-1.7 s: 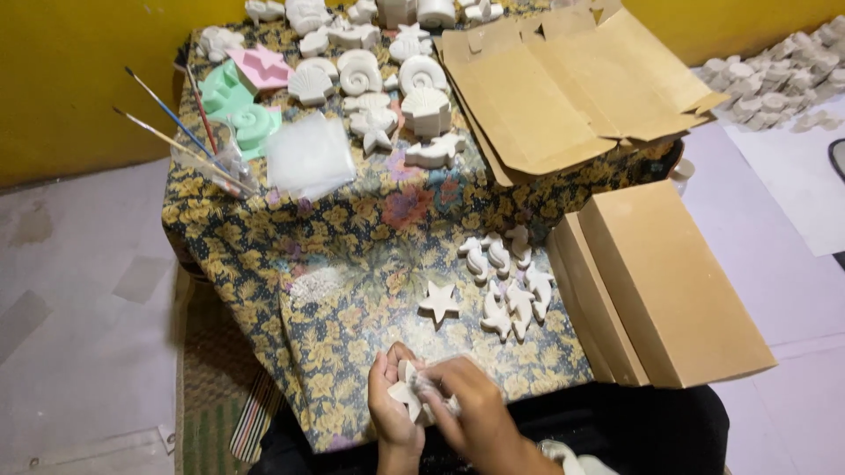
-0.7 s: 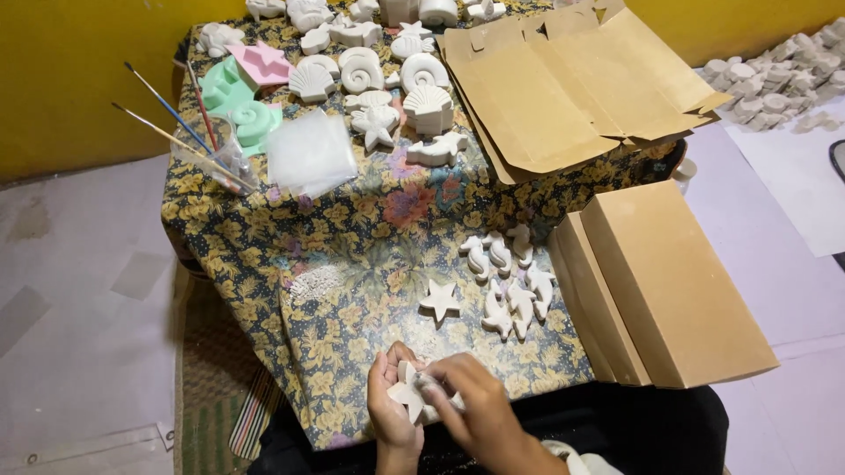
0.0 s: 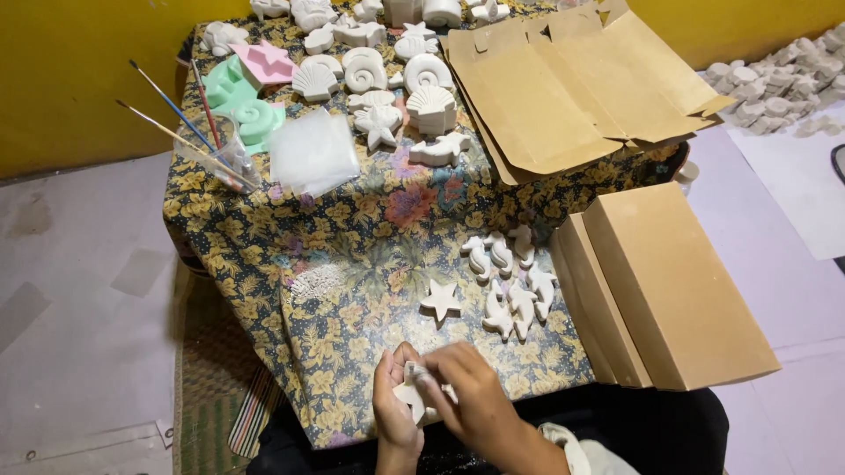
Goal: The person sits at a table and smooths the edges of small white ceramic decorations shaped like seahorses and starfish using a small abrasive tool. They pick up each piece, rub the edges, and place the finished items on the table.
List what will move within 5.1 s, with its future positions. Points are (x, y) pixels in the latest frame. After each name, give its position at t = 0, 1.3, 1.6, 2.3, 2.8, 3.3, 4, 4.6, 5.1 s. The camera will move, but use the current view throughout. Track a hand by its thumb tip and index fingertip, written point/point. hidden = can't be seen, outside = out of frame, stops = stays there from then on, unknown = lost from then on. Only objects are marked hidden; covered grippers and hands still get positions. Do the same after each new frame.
small gray abrasive stick: (426, 377) (432, 392) (435, 386) (431, 398) (424, 373) (455, 324) (486, 346) (512, 364) (512, 364)
left hand: (384, 356)/(418, 370) (376, 356)/(407, 366) (377, 356)/(410, 364) (378, 358)/(411, 369) (380, 354)/(413, 371) (377, 357)/(408, 366) (371, 353)/(407, 362) (366, 360)/(407, 364) (369, 366)/(408, 371)
right hand: (421, 381)/(420, 371) (424, 400)/(423, 387) (429, 392)/(423, 385) (423, 399)/(420, 387) (420, 385)/(418, 374) (448, 330)/(444, 318) (476, 371)/(465, 337) (439, 400)/(423, 376) (436, 406)/(409, 377)

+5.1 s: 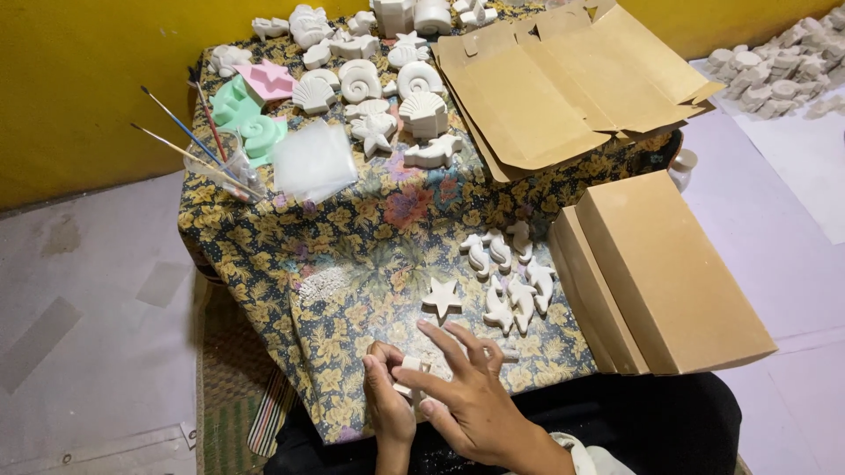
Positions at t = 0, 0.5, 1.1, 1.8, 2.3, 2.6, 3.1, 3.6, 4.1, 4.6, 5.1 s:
white ceramic starfish: (412, 381) (406, 383) (402, 385) (408, 385) (402, 388) (399, 385) (404, 388) (412, 393) (399, 392) (393, 382) (399, 387)
left hand: (366, 363)/(406, 368) (356, 353)/(402, 363) (359, 355)/(398, 357) (362, 357)/(401, 359) (363, 357)/(395, 352) (379, 355)/(400, 362) (396, 358)/(407, 362) (401, 360)/(424, 361) (357, 368)/(389, 368) (339, 372)/(384, 364) (348, 367)/(392, 362)
right hand: (426, 397)/(401, 371) (427, 421)/(396, 381) (437, 380)/(434, 329) (415, 430)/(396, 376) (427, 423)/(409, 370) (441, 413)/(423, 350) (440, 435)/(411, 382) (437, 433)/(397, 396) (435, 382)/(423, 374) (427, 382)/(437, 393) (407, 426)/(396, 368)

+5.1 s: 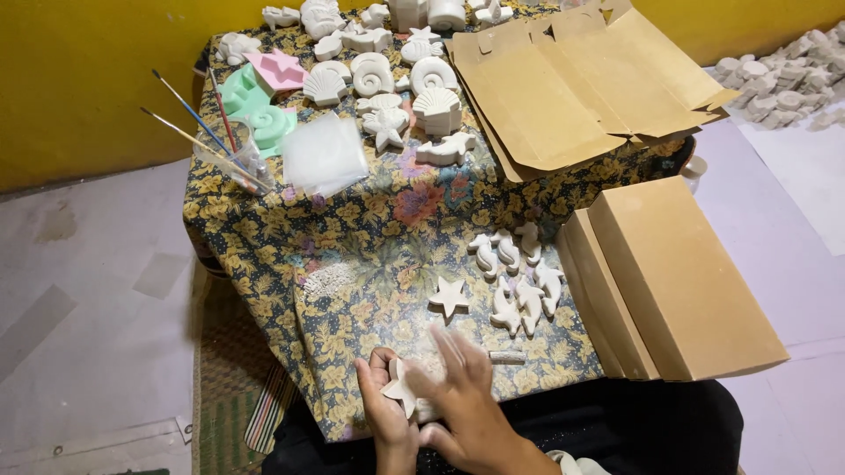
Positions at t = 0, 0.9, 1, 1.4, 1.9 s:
white ceramic starfish: (405, 387) (429, 351) (431, 347) (429, 344) (419, 343)
left hand: (354, 364)/(398, 361) (371, 334)/(374, 330) (374, 336)/(381, 322) (427, 364)/(435, 337) (404, 359)/(406, 329)
right hand: (417, 427)/(405, 367) (438, 379)/(439, 319) (439, 376)/(440, 320) (433, 367)/(445, 315) (462, 348)/(455, 321)

